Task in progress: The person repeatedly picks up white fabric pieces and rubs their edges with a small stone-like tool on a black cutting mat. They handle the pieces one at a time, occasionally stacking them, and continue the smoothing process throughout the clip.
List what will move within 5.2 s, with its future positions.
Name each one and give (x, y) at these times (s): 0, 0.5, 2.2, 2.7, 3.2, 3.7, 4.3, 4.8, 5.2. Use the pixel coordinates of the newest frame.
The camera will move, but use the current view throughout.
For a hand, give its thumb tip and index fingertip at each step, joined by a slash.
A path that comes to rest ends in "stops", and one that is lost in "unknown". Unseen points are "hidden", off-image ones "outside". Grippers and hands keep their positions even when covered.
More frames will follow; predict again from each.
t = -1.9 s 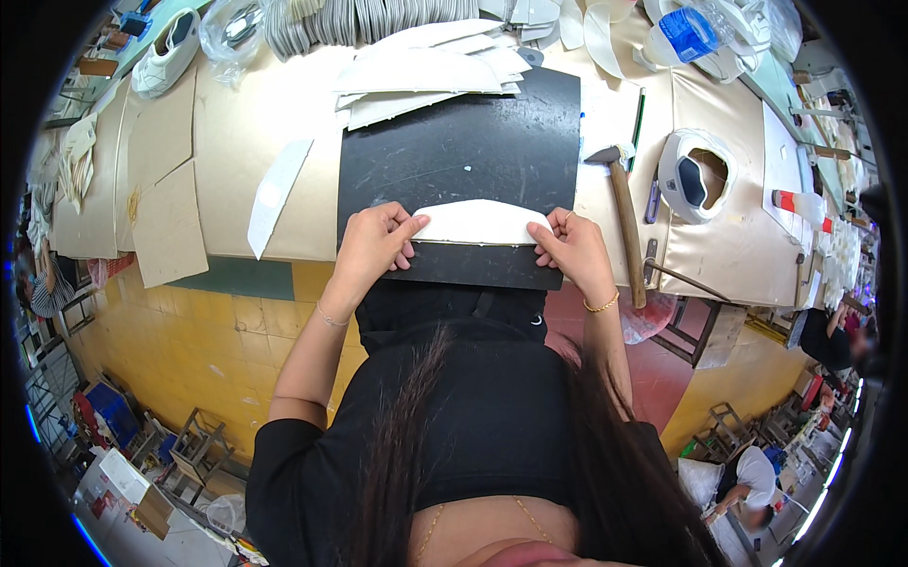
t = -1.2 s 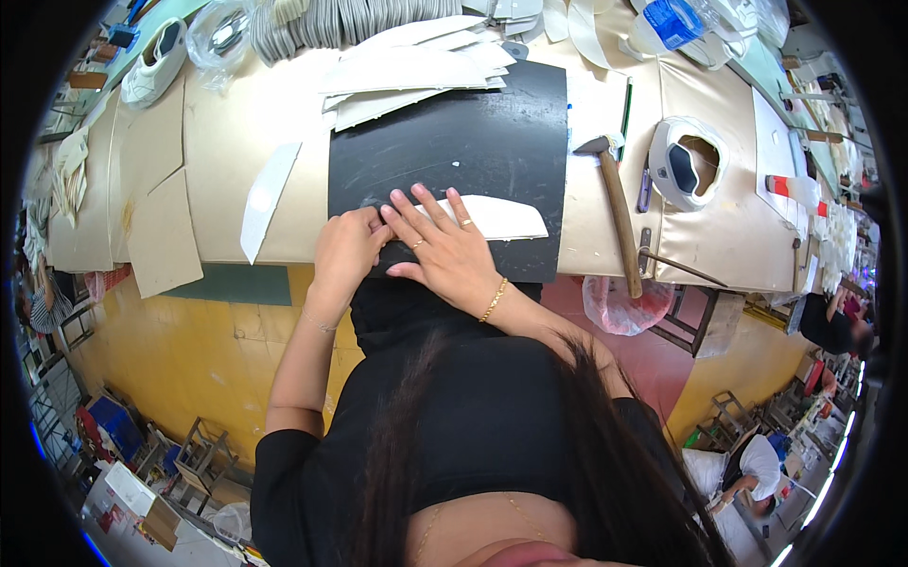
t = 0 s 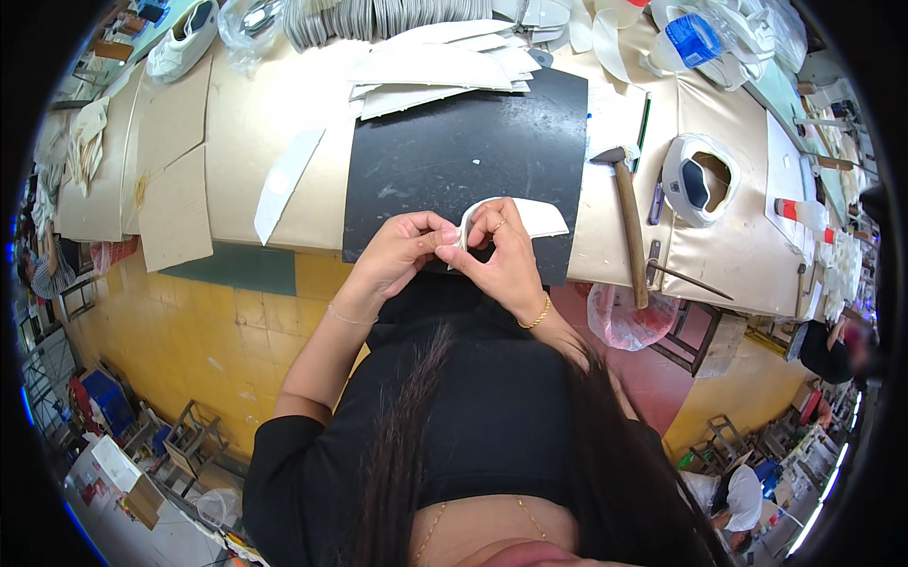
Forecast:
cream curved template piece: (511, 213) (498, 216) (610, 209) (612, 224) (480, 250) (482, 224) (483, 224) (481, 223) (494, 227)
white curved fabric piece: (457, 241) (456, 228) (435, 80) stops
white curved fabric piece: (287, 181) (287, 181) (283, 182) (490, 231) (477, 214) (479, 242) (478, 243) (476, 241) hidden
left hand: (447, 229)/(449, 233) (441, 214)/(444, 217) (271, 207)/(253, 204) (440, 223)/(439, 194) (439, 226)/(441, 222) (439, 206)/(419, 216) (441, 206)/(415, 219) (423, 207)/(390, 219) (403, 199)/(376, 214)
right hand: (448, 246)/(477, 242) (492, 246)/(507, 252) (634, 202)/(648, 169) (629, 204)/(619, 175) (515, 261)/(513, 251) (529, 236)/(535, 248) (530, 237)/(536, 249) (531, 241)/(544, 227) (395, 251)/(411, 190)

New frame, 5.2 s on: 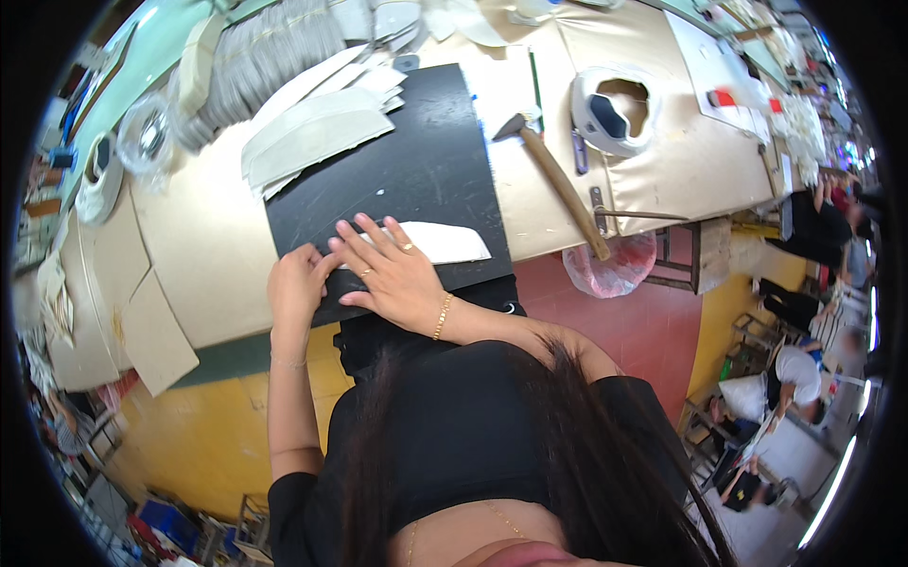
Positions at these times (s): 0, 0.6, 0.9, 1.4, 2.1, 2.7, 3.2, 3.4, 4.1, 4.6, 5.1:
cream curved template piece: (430, 242) (396, 234) (377, 231) (396, 222) (376, 226) (562, 197) (599, 183) (579, 158) (550, 75) stops
white curved fabric piece: (318, 139) (318, 139) (318, 139) (318, 139) (318, 139) (318, 139) (318, 139) (318, 139) (318, 139) (299, 172) (348, 175)
white curved fabric piece: hidden hidden hidden hidden (342, 240) (370, 216) (368, 149) (301, 74) (310, 96) (308, 88) (347, 126)
pile of white fabric pieces: (321, 116) (321, 116) (321, 116) (321, 116) (321, 116) (321, 116) (321, 116) (321, 116) (332, 117) (328, 116) (352, 164)
left hand: (338, 250)/(320, 273) (342, 248)/(320, 243) (352, 250)/(331, 226) (321, 224)/(345, 224) (318, 228)/(320, 233) (310, 223)/(307, 216) (268, 196)/(267, 179) (233, 136)/(232, 123) (266, 113)/(269, 128) (305, 139)/(285, 132) (329, 190)/(301, 144)
right hand: (347, 302)/(338, 241) (463, 258)/(496, 211) (400, 270)/(404, 241) (358, 275)/(379, 264) (398, 263)/(410, 245) (583, 248)/(581, 196) (609, 183)/(616, 153) (594, 155)/(598, 122) (424, 110)/(434, 54) (328, 210)/(300, 136) (374, 253)/(352, 202)

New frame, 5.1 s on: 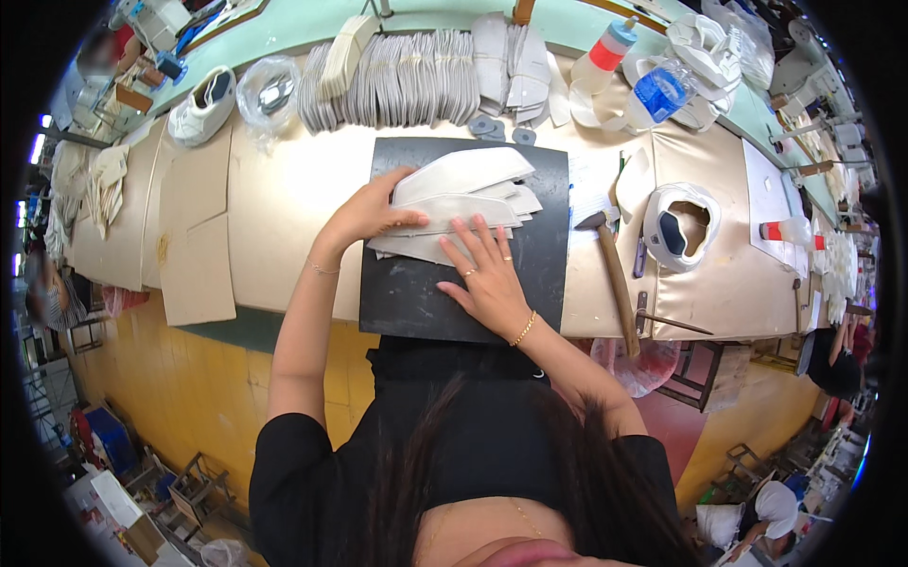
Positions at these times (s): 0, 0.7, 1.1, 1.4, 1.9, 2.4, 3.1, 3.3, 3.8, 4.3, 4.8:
white curved fabric piece: (451, 214) (445, 218) (477, 233) (479, 237) (477, 238) (474, 245) (466, 271) (474, 290) (465, 292) (446, 295) (446, 295)
white curved fabric piece: hidden hidden (423, 239) (423, 239) (423, 239) (423, 239) (423, 239) (423, 239) (423, 239) (442, 239) (447, 237)
clear plastic backing film: hidden hidden hidden hidden hidden hidden hidden hidden (551, 291) (548, 272) (457, 277)
left hand: (426, 219)/(411, 168) (400, 232)/(395, 223) (432, 282)/(436, 261) (431, 287)/(436, 268) (430, 287)/(436, 271) (429, 288)/(434, 281) (423, 282)/(424, 278) (431, 289)/(432, 286) (411, 288)/(411, 286) (403, 245)/(372, 228) (394, 251)/(379, 247)
right hand: (443, 288)/(443, 238) (446, 274)/(446, 253) (444, 272)/(445, 270) (443, 279)/(444, 281) (441, 281)/(443, 283) (442, 287)/(441, 291) (489, 281)/(499, 280) (485, 291)/(506, 280) (564, 294)/(583, 293) (529, 261)/(529, 261) (430, 270)/(429, 269)

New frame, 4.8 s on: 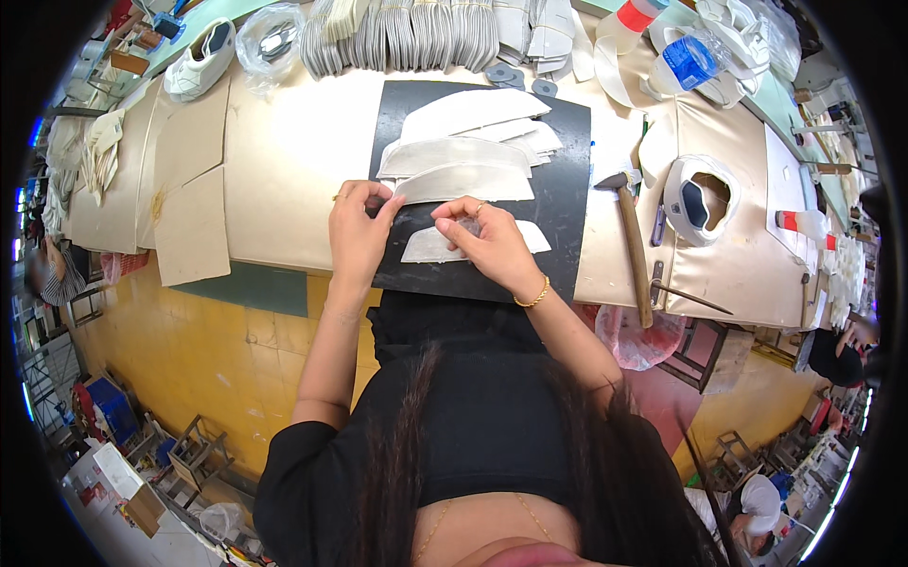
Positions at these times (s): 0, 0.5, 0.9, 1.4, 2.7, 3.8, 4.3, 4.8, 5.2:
white curved fabric piece: (463, 183) (472, 183) (478, 190) (483, 189) (479, 242) (464, 246) stops
white curved fabric piece: (454, 153) (454, 153) (454, 153) (454, 153) (454, 153) (468, 162) (491, 170) (491, 179) (505, 183)
clear plastic backing film: (468, 230) (466, 224) (460, 237) (463, 251) (547, 242) (515, 249) (468, 237) (469, 244) (475, 263)
left hand: (401, 199)/(384, 195) (420, 226)/(425, 205) (421, 234)/(427, 220) (422, 238)/(427, 220) (429, 230)/(428, 227) (407, 182)/(397, 173) (438, 226)/(446, 207) (446, 228)/(447, 221) (447, 240)/(448, 231)
right hand: (440, 221)/(438, 220) (430, 219)/(434, 222) (434, 224)/(433, 231) (435, 228)/(436, 234) (517, 248)/(556, 256) (503, 217)/(498, 212) (450, 219)/(452, 220) (453, 229)/(452, 233) (459, 237)/(472, 241)

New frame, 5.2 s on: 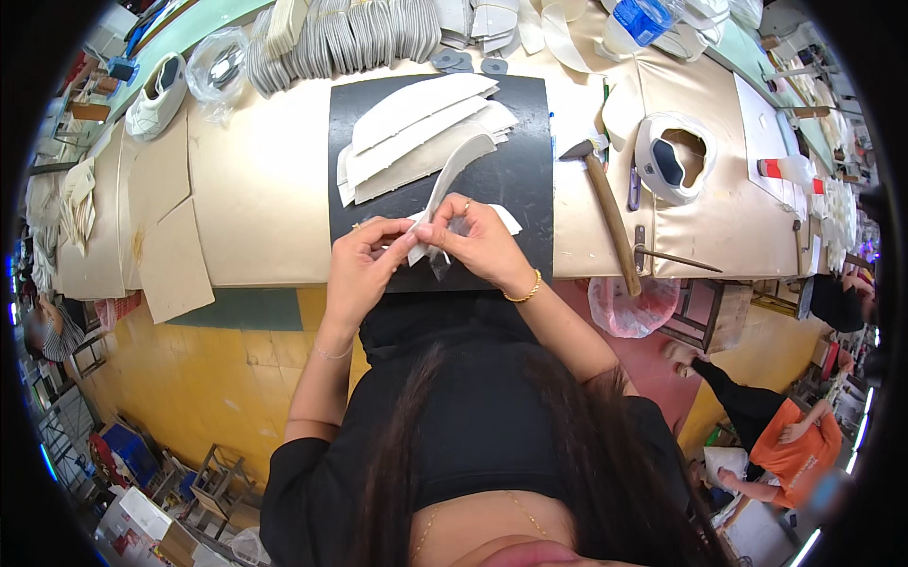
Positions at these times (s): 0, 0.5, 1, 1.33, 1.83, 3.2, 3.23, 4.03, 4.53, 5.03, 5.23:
white curved fabric piece: (451, 170) (450, 236) (462, 233) (430, 224) (430, 224) (430, 224) (430, 224) hidden hidden hidden hidden
white curved fabric piece: (426, 157) (426, 157) (426, 157) (426, 157) (431, 109) (430, 163) (429, 160) (434, 228) (436, 225) (407, 237) (407, 237)
clear plastic backing film: (443, 255) (509, 225) (572, 230) (648, 202) (475, 177) (455, 204) (458, 200) (523, 219) (639, 218) (478, 195) (432, 191)
left hand: (411, 236)/(412, 227) (405, 243)/(406, 235) (401, 239)/(400, 237) (382, 213)/(352, 193) (395, 150)/(382, 134) (405, 207)/(411, 196) (403, 204)/(408, 195) (401, 225)/(407, 212) (387, 239)/(380, 226) (372, 173)/(354, 162) (377, 189)/(380, 176)
right hand: (422, 232)/(437, 233) (476, 241)/(517, 232) (599, 222)/(620, 223) (628, 184)/(639, 175) (436, 178)/(436, 168) (423, 206)/(430, 212) (424, 206)/(432, 212) (478, 228)/(518, 222) (645, 196)/(658, 201) (438, 201)/(441, 187) (398, 195)/(400, 189)

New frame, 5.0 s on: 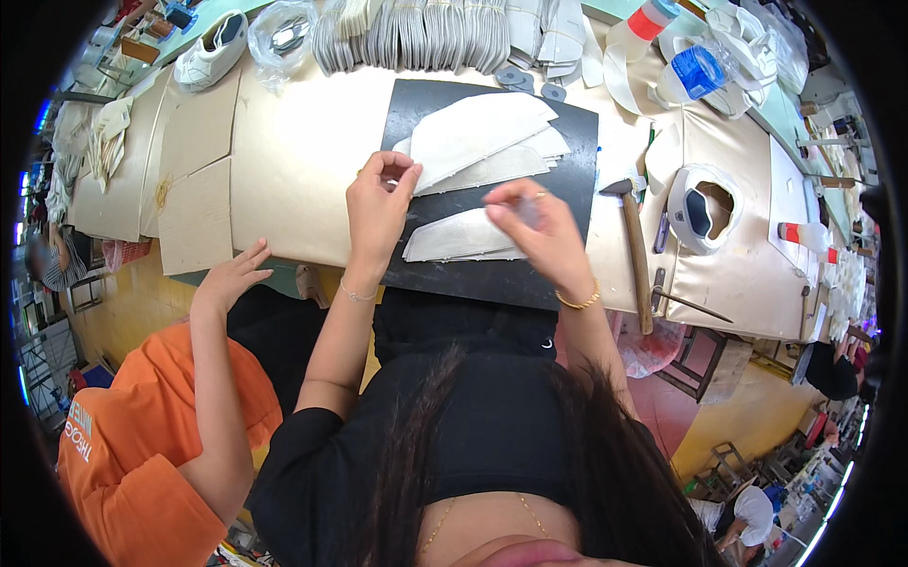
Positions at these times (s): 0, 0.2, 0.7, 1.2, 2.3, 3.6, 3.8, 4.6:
white curved fabric piece: (475, 145) (484, 140) (490, 146) (490, 152) (483, 160) (477, 224) stops
white curved fabric piece: hidden hidden hidden hidden hidden (473, 173) (473, 173) (496, 144)
clear plastic backing film: (525, 213) (478, 200) (476, 203) (480, 211) (488, 216) (665, 262) (652, 234) (507, 212)
left hand: (423, 170)/(407, 157) (427, 187)/(431, 175) (436, 208)/(440, 184) (437, 208)/(441, 195) (448, 215)/(451, 206) (417, 230)/(414, 228) (416, 184)/(390, 168) (456, 212)/(465, 189)
right hand: (486, 211)/(491, 198) (446, 197)/(447, 192) (445, 199)/(450, 199) (451, 202)/(451, 206) (455, 209)/(469, 215) (674, 230)/(682, 233) (640, 208)/(645, 198) (471, 202)/(475, 197)

